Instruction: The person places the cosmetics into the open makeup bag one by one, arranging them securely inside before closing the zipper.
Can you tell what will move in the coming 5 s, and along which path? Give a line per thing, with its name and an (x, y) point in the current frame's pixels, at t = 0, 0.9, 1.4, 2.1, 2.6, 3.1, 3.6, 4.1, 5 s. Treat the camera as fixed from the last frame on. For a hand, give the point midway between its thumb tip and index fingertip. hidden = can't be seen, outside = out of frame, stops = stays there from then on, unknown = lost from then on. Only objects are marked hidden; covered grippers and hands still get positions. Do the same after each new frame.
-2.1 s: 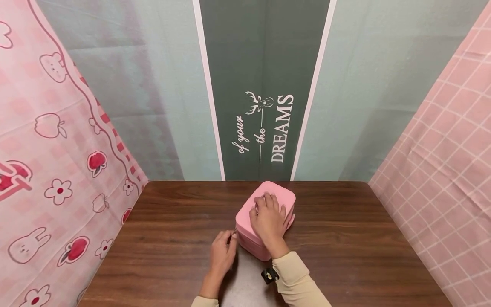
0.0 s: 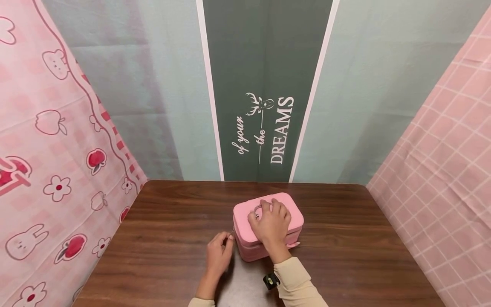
right hand: (263, 208) (263, 213) (264, 206) (267, 206) (279, 207) (279, 207) (276, 213) (268, 212) (267, 208)

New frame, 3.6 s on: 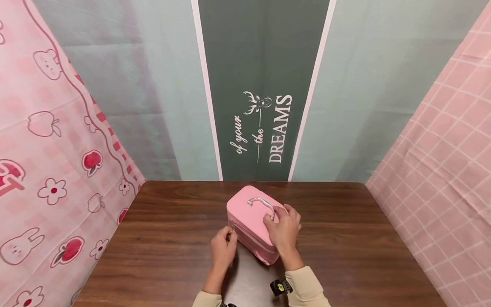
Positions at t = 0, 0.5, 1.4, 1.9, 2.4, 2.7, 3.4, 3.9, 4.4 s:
right hand: (275, 213) (267, 212) (265, 208) (268, 208) (262, 211) (261, 211) (267, 207) (266, 212) (260, 214)

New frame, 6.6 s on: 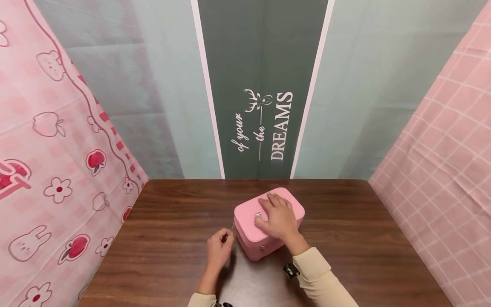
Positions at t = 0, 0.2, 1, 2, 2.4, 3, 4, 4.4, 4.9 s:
left hand: (236, 240) (237, 241) (235, 244) (240, 243) (242, 245) (238, 239) (242, 217) (242, 217) (242, 209)
right hand: (263, 210) (265, 209) (267, 212) (272, 207) (271, 208) (281, 209) (305, 211) (305, 211) (304, 218)

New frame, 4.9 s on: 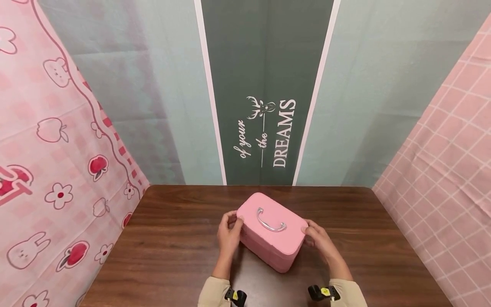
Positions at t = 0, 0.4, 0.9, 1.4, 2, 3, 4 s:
left hand: (243, 217) (245, 207) (248, 200) (250, 200) (246, 204) (259, 242) (253, 238)
right hand: (307, 227) (304, 235) (296, 244) (294, 245) (295, 244) (280, 201) (286, 200)

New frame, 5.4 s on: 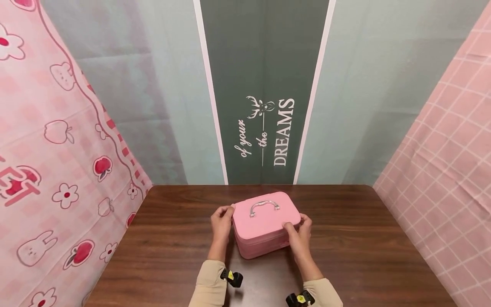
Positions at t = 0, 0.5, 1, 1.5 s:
left hand: (237, 208) (237, 211) (242, 224) (241, 221)
right hand: (298, 221) (303, 214) (295, 204) (297, 206)

